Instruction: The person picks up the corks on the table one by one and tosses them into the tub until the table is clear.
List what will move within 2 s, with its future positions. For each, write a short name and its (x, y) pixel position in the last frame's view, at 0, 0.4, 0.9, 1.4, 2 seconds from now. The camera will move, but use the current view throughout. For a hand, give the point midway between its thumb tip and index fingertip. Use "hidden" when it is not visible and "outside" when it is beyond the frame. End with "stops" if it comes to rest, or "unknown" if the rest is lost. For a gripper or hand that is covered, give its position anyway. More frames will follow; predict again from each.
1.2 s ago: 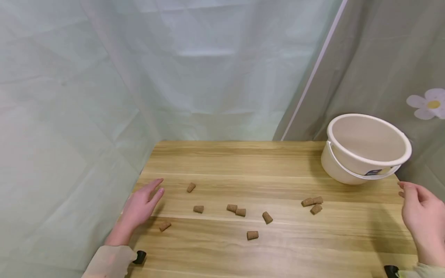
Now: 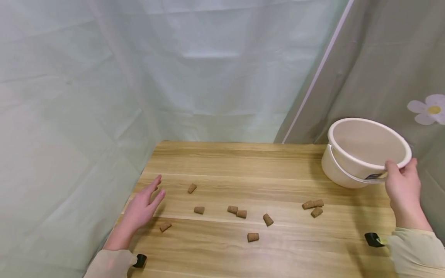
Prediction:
white plastic bucket: (365, 154) (356, 154) (335, 154) (318, 155) (300, 157)
left hand: (154, 184) (159, 182) (169, 178) (181, 178) (190, 179)
right hand: (399, 158) (388, 157) (363, 154) (345, 151) (327, 151)

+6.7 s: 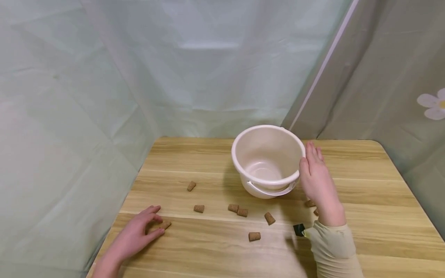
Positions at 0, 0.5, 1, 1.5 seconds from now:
brown cork: (165, 225) (165, 223) (165, 221) (178, 207)
left hand: (156, 229) (156, 229) (155, 227) (167, 213)

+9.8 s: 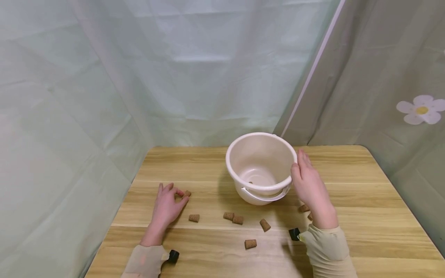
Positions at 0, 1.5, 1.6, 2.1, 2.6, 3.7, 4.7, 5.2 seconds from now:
brown cork: (187, 194) (187, 193) (187, 193) (188, 192) (191, 190) (205, 183) (221, 175) (231, 168)
left hand: (176, 198) (176, 198) (176, 197) (177, 197) (179, 195) (195, 189) (212, 180) (222, 174)

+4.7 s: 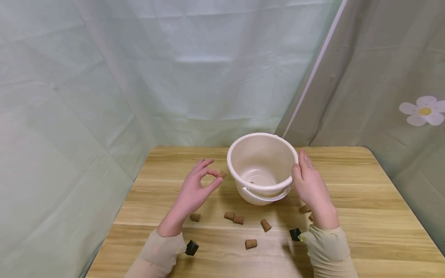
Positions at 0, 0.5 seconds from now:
brown cork: (222, 175) (232, 168)
left hand: (213, 180) (223, 174)

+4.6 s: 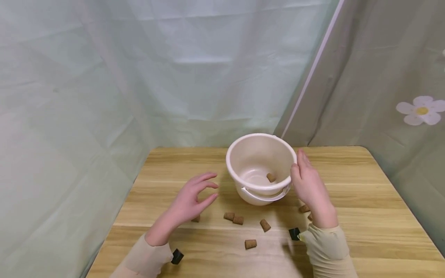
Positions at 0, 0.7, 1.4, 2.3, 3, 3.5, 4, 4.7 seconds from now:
left hand: (210, 193) (190, 208) (186, 216) (184, 220) stops

